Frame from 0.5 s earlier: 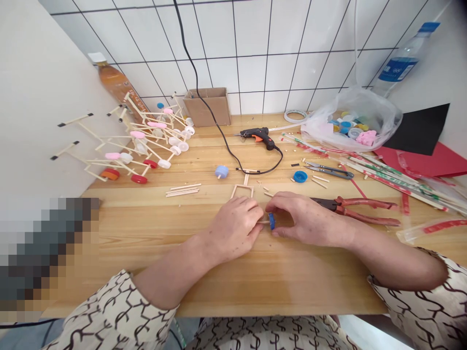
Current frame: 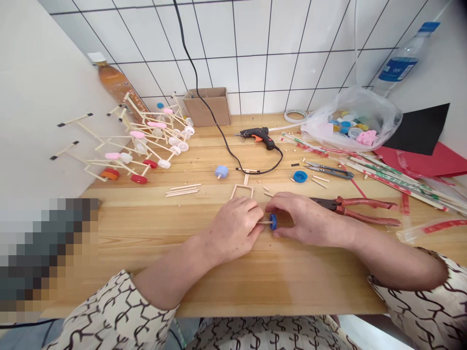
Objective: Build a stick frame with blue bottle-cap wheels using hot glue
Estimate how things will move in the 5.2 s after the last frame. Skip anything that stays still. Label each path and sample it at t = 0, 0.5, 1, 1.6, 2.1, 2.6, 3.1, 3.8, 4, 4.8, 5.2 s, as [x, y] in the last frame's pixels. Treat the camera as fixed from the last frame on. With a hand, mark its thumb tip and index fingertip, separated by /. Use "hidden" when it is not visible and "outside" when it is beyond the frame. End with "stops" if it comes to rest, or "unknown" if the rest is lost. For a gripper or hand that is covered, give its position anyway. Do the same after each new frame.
red-handled needle-nose pliers: [339, 206] [339, 206] [339, 206] [339, 206] [320, 203] [311, 217] [305, 220] stops
left hand: [262, 224]/[259, 225] [262, 223]/[261, 224] [270, 227]/[274, 219] [268, 226]/[271, 220] stops
right hand: [276, 232]/[268, 217] [276, 226]/[265, 222] [275, 227]/[274, 225] [309, 209]/[301, 204] [322, 204]/[324, 206] [318, 218]/[314, 222] [312, 219]/[307, 223] [310, 220]/[307, 224] stops

